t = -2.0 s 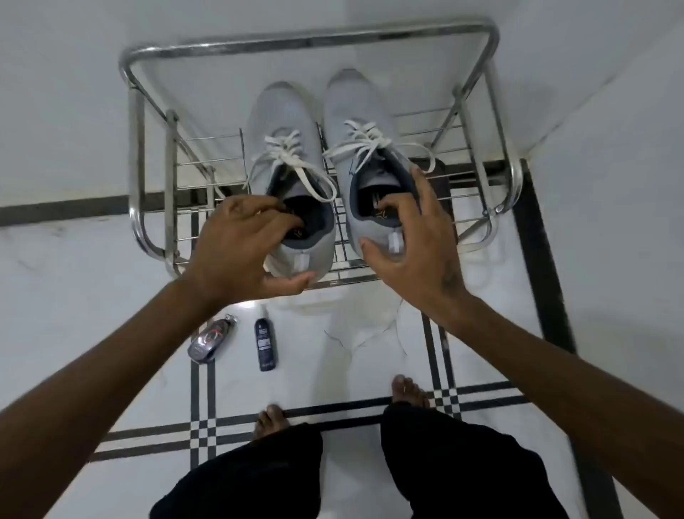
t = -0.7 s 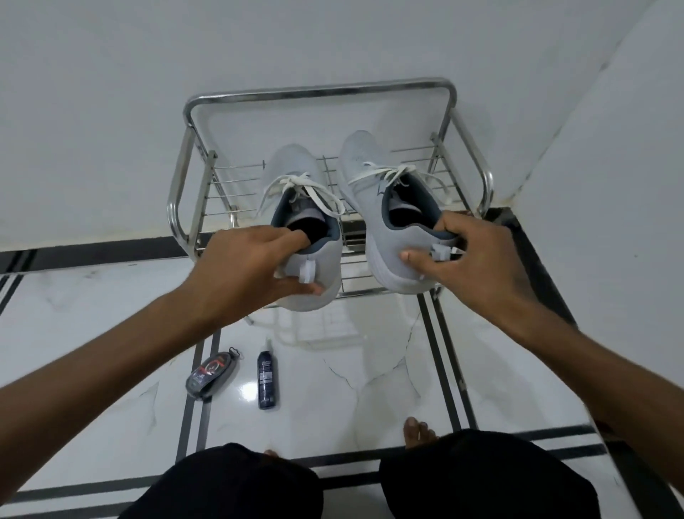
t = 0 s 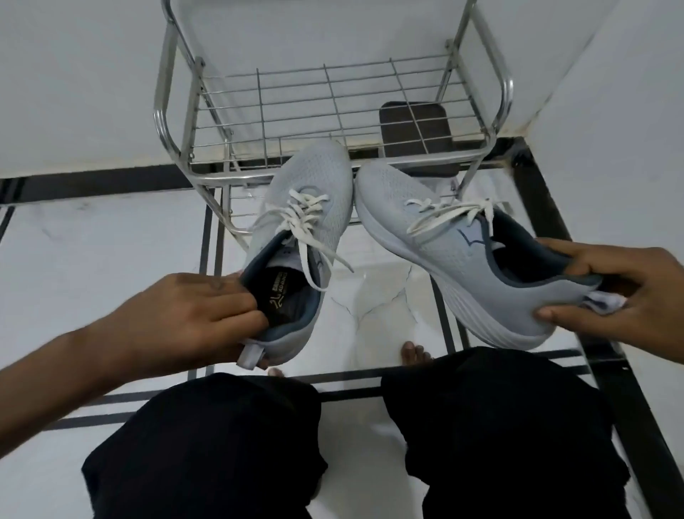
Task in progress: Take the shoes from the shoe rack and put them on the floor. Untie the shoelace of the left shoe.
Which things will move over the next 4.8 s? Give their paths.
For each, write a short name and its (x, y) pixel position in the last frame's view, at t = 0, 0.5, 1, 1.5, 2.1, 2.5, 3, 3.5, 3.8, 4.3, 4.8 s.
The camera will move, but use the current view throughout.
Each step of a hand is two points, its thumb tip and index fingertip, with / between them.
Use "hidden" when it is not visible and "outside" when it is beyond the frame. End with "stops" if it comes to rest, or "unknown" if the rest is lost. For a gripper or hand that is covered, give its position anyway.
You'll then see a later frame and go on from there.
grey sneaker (left foot): (297, 246) (316, 314) (325, 297) (319, 309) (323, 306) (326, 311) (325, 312) (324, 315) stops
grey sneaker (right foot): (470, 257) (395, 294) (377, 291) stops
white shoelace: (302, 219) (321, 297) (324, 293) (322, 303) (321, 302) (317, 310) (318, 304) (325, 304) (324, 306) (319, 308) (319, 308)
left hand: (266, 328)/(255, 319) (303, 360)/(301, 353) (315, 358)/(316, 356) (306, 314)/(314, 302) (305, 303)/(305, 304) (252, 303)/(241, 283) (303, 306)/(303, 313) (311, 297)/(306, 284) (323, 324)/(316, 317) (318, 328)/(320, 323) (262, 305)/(259, 310)
right hand: (547, 317)/(559, 303) (410, 329)/(426, 320) (382, 350)/(397, 343) (379, 310)/(374, 307) (324, 323)/(323, 302) (328, 334)/(326, 309) (326, 318)/(331, 319) (338, 293)/(348, 269) (324, 319)/(329, 318) (328, 308)/(334, 300) (385, 287)/(390, 271)

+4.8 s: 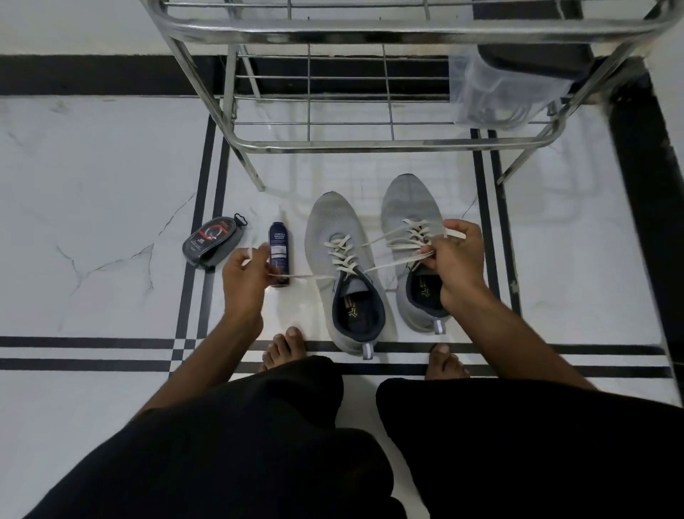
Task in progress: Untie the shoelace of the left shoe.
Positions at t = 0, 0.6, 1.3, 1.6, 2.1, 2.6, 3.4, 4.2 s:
grey sneaker (left foot): (344, 273) (343, 271) (345, 276) (341, 276) (330, 285) (339, 289) stops
white shoelace: (344, 262) (344, 246) (340, 259) (340, 251) (325, 271) (326, 278) (329, 263) (342, 272)
left hand: (270, 250)/(266, 256) (347, 264)/(341, 262) (312, 247)/(306, 254) (357, 281)/(353, 265) (288, 259)/(291, 241) (261, 254)/(255, 242) (319, 307)/(310, 272) (320, 304)/(308, 269)
right hand: (435, 243)/(445, 223) (357, 284)/(354, 257) (353, 281)/(374, 282) (354, 290)/(378, 287) (337, 299)/(369, 296) (355, 305)/(378, 306) (332, 285)/(336, 283) (399, 253)/(386, 241)

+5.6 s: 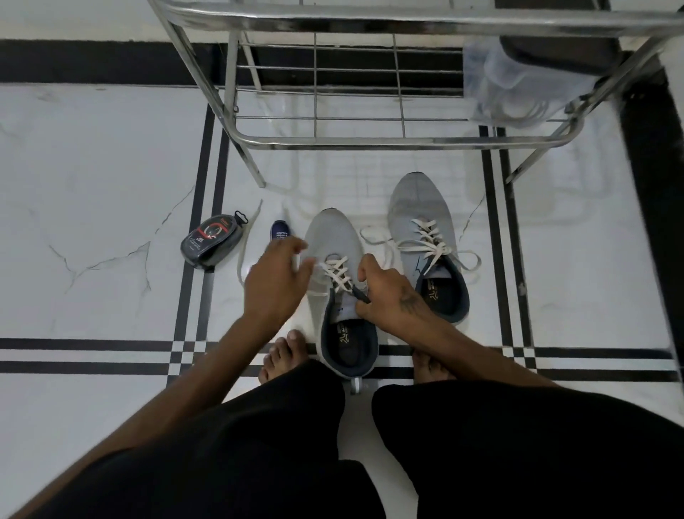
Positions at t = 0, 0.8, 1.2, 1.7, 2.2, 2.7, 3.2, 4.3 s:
left hand: (311, 259)/(304, 251) (349, 280)/(344, 274) (343, 283)/(340, 265) (304, 277)/(289, 246) (315, 296)/(314, 299) (321, 297)/(322, 298) (326, 299)/(321, 304) (307, 255)/(307, 255)
right hand: (355, 303)/(364, 281) (353, 305)/(363, 284) (354, 306)/(360, 281) (353, 297)/(353, 271) (374, 249)/(374, 242) (386, 247)/(381, 233) (399, 249)/(389, 232) (360, 298)/(368, 289)

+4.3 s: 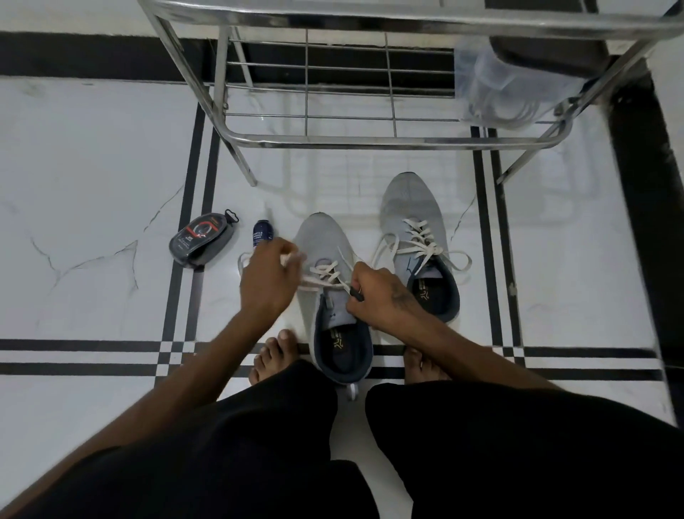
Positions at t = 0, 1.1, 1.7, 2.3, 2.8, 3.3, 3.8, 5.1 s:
white shoelace: (323, 274) (332, 269) (339, 272) (306, 265) (306, 271) (304, 271) (320, 271) (335, 264)
left hand: (298, 254)/(298, 254) (313, 264)/(312, 248) (339, 279)/(338, 263) (343, 302)/(329, 276) (315, 296)/(316, 286) (315, 293)/(313, 293) (318, 294)/(320, 284) (309, 253)/(307, 257)
right hand: (351, 298)/(360, 289) (353, 293)/(362, 285) (352, 295)/(361, 285) (338, 274)/(342, 266) (332, 276)/(331, 265) (331, 268)/(336, 261) (346, 267)/(351, 259) (358, 286)/(369, 281)

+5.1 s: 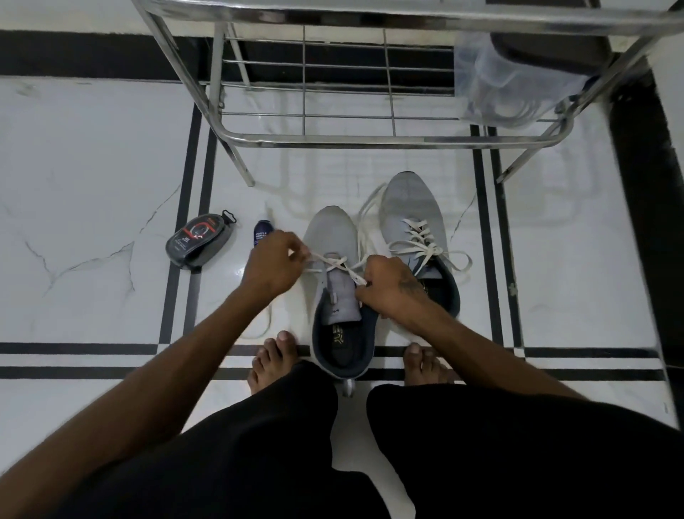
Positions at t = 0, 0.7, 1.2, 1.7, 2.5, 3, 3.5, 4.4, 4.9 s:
white shoelace: (333, 264) (344, 274) (348, 274) (349, 273) (291, 266) (274, 270) (284, 271) (338, 269) (344, 270)
left hand: (308, 254)/(306, 257) (338, 278)/(328, 272) (346, 278)/(342, 267) (345, 274)/(340, 268) (251, 250)/(249, 245) (333, 292)/(324, 268) (323, 293)/(318, 257) (319, 293)/(312, 256) (319, 294)/(306, 260)
right hand: (357, 287)/(368, 282) (350, 295)/(363, 292) (361, 293)/(370, 293) (365, 292)/(370, 294) (372, 291)/(371, 292) (336, 270)/(340, 267) (330, 275)/(335, 269) (365, 240)/(368, 237) (388, 232)/(398, 237)

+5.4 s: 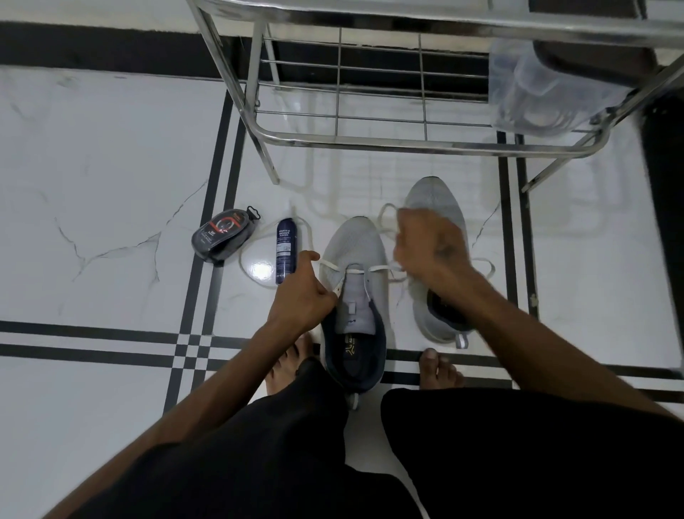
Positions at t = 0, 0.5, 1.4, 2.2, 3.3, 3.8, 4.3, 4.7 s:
white shoelace: (358, 269) (347, 268) (325, 267) (300, 263) (294, 254) (279, 255) (280, 253) (300, 256)
left hand: (330, 295)/(320, 257) (330, 267)/(333, 265) (301, 270)/(308, 265) (253, 264)/(259, 258) (319, 268)/(317, 272) (341, 269)/(345, 264) (336, 268)/(338, 261) (307, 269)/(305, 254)
right hand: (403, 234)/(402, 232) (359, 288)/(359, 257) (371, 285)/(369, 263) (368, 284)/(366, 260) (372, 286)/(369, 259) (371, 282)/(372, 252) stops

